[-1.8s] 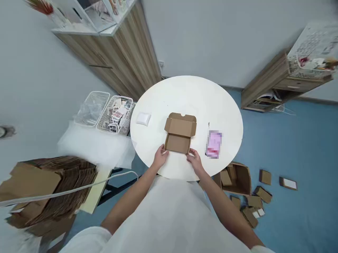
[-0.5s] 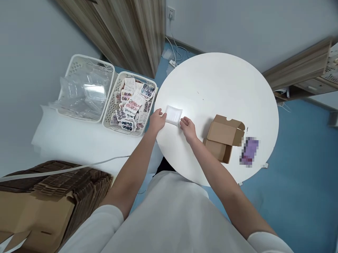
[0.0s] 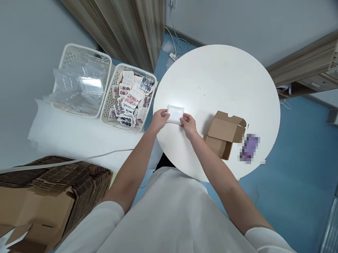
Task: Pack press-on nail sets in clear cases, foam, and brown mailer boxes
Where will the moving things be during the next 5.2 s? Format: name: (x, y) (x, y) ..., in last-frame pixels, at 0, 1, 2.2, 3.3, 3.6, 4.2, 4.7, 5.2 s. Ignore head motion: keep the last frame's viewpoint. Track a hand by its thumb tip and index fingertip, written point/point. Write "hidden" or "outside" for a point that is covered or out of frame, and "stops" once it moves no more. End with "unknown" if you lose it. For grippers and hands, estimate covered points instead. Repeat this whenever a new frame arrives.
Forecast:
brown cardboard mailer box: (224, 134) (224, 134) (224, 134) (224, 137) (226, 136) (221, 149) (221, 152) (215, 150)
white foam-wrapped packet: (175, 115) (224, 149) (221, 150) (230, 157) (230, 157) (230, 157) hidden hidden
left hand: (170, 115)/(168, 111) (212, 148)/(208, 141) (211, 153)/(212, 145) (217, 119)/(213, 124) (212, 122)/(213, 125) (208, 136)/(210, 138) (215, 148)/(212, 143) (207, 153)/(201, 142)
right hand: (182, 118)/(182, 114) (227, 153)/(228, 147) (218, 155)/(216, 152) (257, 135)/(239, 133) (254, 140)/(244, 133) (245, 155)/(242, 146) (249, 157)/(237, 149) (233, 164)/(232, 152)

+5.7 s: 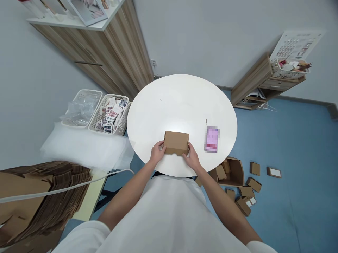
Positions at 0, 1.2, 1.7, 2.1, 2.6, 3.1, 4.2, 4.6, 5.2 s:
brown cardboard mailer box: (176, 143) (171, 149) (171, 147) (169, 147) stops
left hand: (166, 147)/(165, 141) (159, 154)/(162, 145) (159, 149)/(160, 139) (157, 148)/(158, 139) (156, 148)/(158, 137) (156, 149)/(159, 138) (154, 146)/(159, 139) (156, 148)/(158, 139) (155, 146)/(158, 141)
right hand: (184, 155)/(188, 142) (178, 157)/(183, 147) (182, 147)/(181, 145) (181, 149)/(180, 145) (179, 149)/(178, 153) (180, 147)/(181, 152) (181, 148)/(180, 151) (181, 149)/(180, 146) (178, 152)/(179, 148)

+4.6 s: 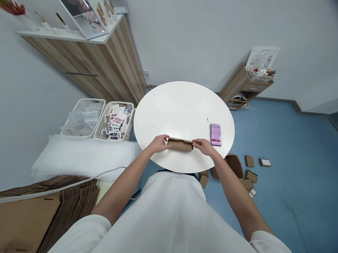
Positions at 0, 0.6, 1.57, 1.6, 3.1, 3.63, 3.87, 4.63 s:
brown cardboard mailer box: (181, 145) (179, 148) (184, 142) (184, 141) (186, 149) (187, 149) (184, 149) (233, 169)
left hand: (171, 146)/(170, 138) (171, 144)/(169, 141) (178, 141)/(178, 135) (178, 141)/(178, 135) (183, 150)/(181, 139) (182, 149)/(182, 143) (185, 148)/(184, 142) unknown
right hand: (194, 144)/(192, 142) (192, 147)/(190, 145) (200, 141)/(199, 137) (201, 141)/(199, 136) (196, 153)/(199, 141) (201, 157)/(202, 145) (204, 158)/(205, 146) (270, 186)/(273, 182)

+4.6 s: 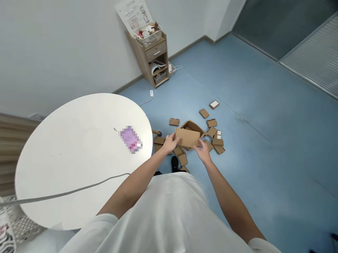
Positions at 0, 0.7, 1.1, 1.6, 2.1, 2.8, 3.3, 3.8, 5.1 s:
card of pink press-on nails: outside outside outside outside outside outside outside outside (8, 237)
right hand: (194, 147)/(199, 139) (196, 144)/(198, 139) (156, 158)/(154, 154) (87, 218)/(88, 212) (52, 237)/(55, 231) (2, 249)/outside outside (2, 241)/outside outside/(7, 226)

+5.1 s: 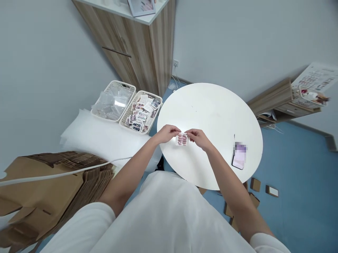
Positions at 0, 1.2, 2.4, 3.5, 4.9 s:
card of pink press-on nails: (182, 140) (184, 137) (172, 125) (170, 122) (169, 122)
left hand: (180, 133)/(181, 133) (178, 134)/(179, 132) (168, 130)/(169, 120) (166, 125)/(166, 122) (161, 142)/(157, 130)
right hand: (187, 133)/(185, 134) (190, 134)/(190, 134) (176, 131)/(176, 120) (174, 128)/(175, 121) (177, 153)/(178, 142)

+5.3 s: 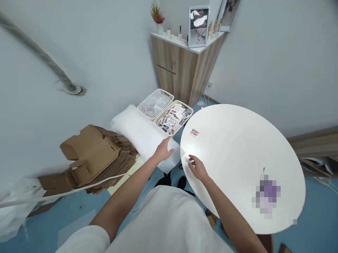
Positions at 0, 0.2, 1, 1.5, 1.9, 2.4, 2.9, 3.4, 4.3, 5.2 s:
clear plastic nail case: hidden hidden hidden (143, 111) (142, 111) (148, 119) (173, 152) (221, 180) (237, 178) (241, 179)
left hand: (173, 149)/(170, 137) (164, 147)/(161, 136) (140, 121)/(139, 116) (139, 113)/(137, 107) (138, 113)/(138, 106) (144, 121)/(144, 115) (167, 151)/(169, 145) (216, 179)/(214, 172) (232, 174)/(229, 172) (233, 188)/(232, 165)
right hand: (190, 164)/(188, 156) (180, 159)/(177, 154) (150, 122)/(150, 118) (145, 112)/(146, 110) (145, 111)/(145, 110) (151, 116)/(153, 115) (182, 151)/(182, 148) (232, 181)/(229, 175) (253, 182)/(247, 178) (251, 185)/(249, 180)

